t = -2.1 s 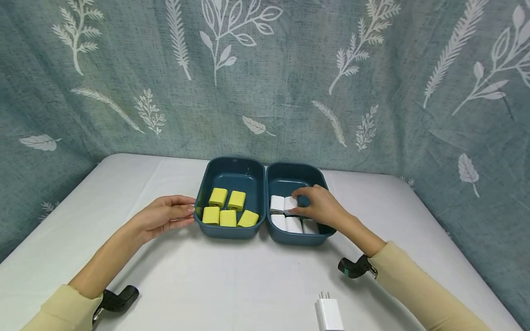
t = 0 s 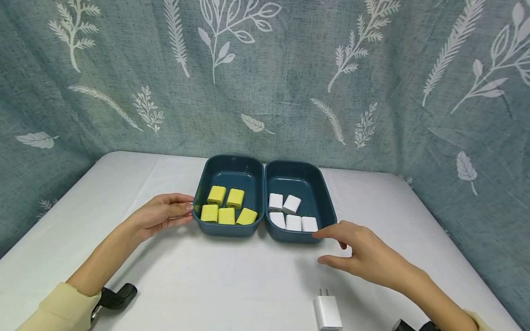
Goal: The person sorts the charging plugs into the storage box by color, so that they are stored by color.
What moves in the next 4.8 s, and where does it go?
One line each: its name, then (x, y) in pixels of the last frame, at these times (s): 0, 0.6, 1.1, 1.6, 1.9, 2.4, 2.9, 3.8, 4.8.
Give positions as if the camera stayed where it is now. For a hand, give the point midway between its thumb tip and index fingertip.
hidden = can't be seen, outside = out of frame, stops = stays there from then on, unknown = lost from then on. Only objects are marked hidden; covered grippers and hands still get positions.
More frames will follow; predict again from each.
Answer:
white charging plug: (328, 312) (328, 312) (328, 312) (327, 312) (325, 313) (319, 299) (314, 279) (316, 227) (313, 202)
right hand: (322, 248) (324, 287) (334, 303) (333, 308) (331, 307) (325, 296) (322, 275) (325, 227) (321, 201)

